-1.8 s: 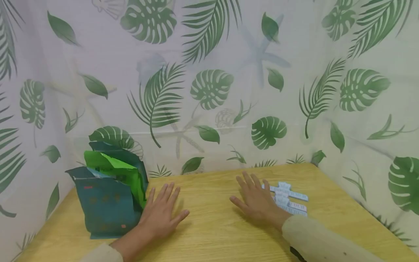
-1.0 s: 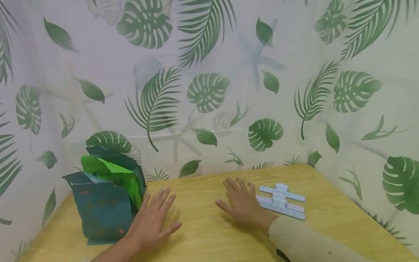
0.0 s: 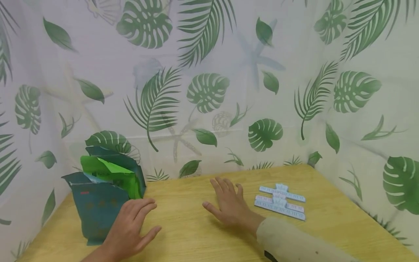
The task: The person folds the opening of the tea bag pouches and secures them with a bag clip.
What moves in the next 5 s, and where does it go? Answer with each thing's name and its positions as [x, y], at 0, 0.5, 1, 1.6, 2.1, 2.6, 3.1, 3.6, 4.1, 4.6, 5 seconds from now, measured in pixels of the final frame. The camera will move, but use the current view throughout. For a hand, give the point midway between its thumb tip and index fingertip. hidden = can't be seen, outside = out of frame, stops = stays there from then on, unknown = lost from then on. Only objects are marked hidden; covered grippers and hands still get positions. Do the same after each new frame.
dark teal tea pouch: [101, 207] [101, 207] [101, 207] [101, 207] [101, 207] [101, 207] [101, 207] [106, 206] [109, 207] [118, 208] [129, 207]
left hand: [169, 208] [155, 206] [146, 206] [134, 207] [127, 210] [114, 206] [97, 198] [103, 203] [109, 203] [118, 202] [127, 202]
right hand: [214, 185] [205, 187] [197, 189] [186, 192] [176, 194] [160, 200] [148, 203] [144, 209] [150, 210] [158, 209] [168, 208]

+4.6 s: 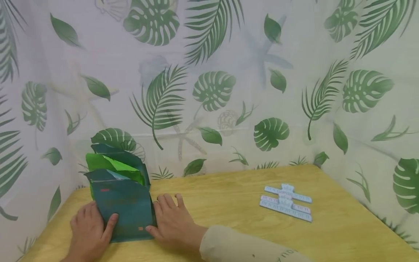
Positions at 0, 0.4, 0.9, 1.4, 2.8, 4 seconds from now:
dark teal tea pouch: [124, 207] [135, 206] [148, 204] [159, 204] [179, 197] [198, 194]
left hand: [123, 200] [132, 200] [145, 200] [156, 203] [175, 195] [191, 194]
right hand: [163, 208] [172, 206] [182, 204] [191, 203] [208, 199] [224, 198]

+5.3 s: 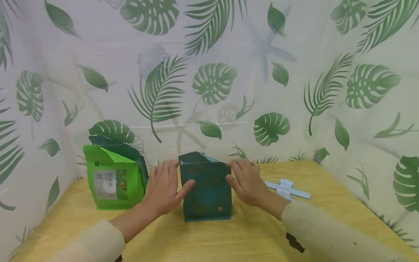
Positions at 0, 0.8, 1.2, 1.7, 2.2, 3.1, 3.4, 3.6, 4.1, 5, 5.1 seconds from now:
large blue bag clip: [283, 199] [283, 199] [283, 199] [283, 199] [283, 199] [282, 203] [281, 199] [271, 189] [257, 171] [246, 174] [243, 174]
left hand: [195, 169] [209, 154] [210, 156] stops
right hand: [232, 167] [227, 160] [224, 168] [230, 167] [264, 173] [284, 195] [276, 186] [270, 177] [261, 161] [253, 165] [252, 165]

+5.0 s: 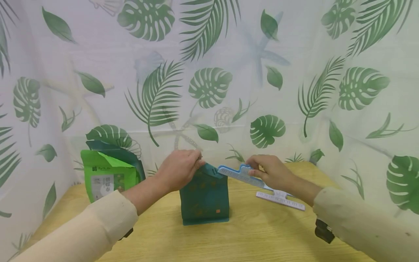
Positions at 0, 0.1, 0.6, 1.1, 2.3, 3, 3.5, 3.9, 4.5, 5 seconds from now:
dark teal tea pouch: [205, 193] [205, 193] [204, 193] [205, 192] [205, 192] [205, 191] [205, 191] [205, 190] [205, 185] [206, 181]
large blue bag clip: [242, 175] [239, 175] [229, 173] [220, 170] [211, 165] [212, 166] [212, 166] [213, 165] [213, 163] [213, 159]
left hand: [208, 161] [209, 161] [210, 161] [210, 160] [198, 156] [191, 182] [194, 191] [196, 195] [195, 192] [196, 189]
right hand: [250, 167] [248, 167] [240, 167] [230, 165] [226, 160] [231, 185] [233, 198] [231, 202] [231, 199] [231, 193]

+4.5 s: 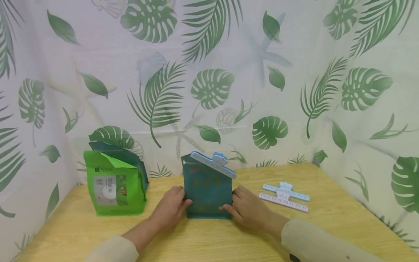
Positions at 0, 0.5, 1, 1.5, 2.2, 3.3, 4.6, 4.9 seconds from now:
dark teal tea pouch: [208, 186] [208, 182] [208, 178] [209, 173] [208, 171] [207, 163] [207, 158] [207, 159]
large blue bag clip: [215, 164] [215, 160] [216, 155] [216, 151] [215, 148] [213, 142] [212, 138] [213, 138]
left hand: [197, 193] [198, 190] [198, 188] [200, 185] [200, 183] [199, 176] stops
right hand: [233, 200] [233, 195] [234, 190] [234, 186] [234, 183] [232, 176] [231, 176] [228, 180]

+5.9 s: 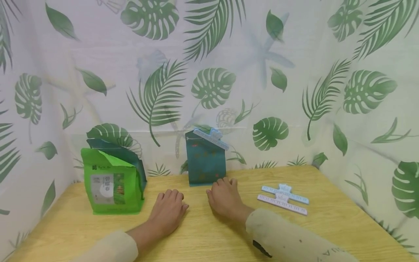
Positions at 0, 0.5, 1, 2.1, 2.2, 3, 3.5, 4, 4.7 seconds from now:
left hand: [193, 196] [186, 196] [178, 197] [160, 200] [157, 201] [132, 202] [116, 195] [106, 188] [113, 197]
right hand: [218, 188] [213, 189] [207, 190] [188, 197] [186, 198] [167, 203] [157, 203] [150, 207] [150, 204]

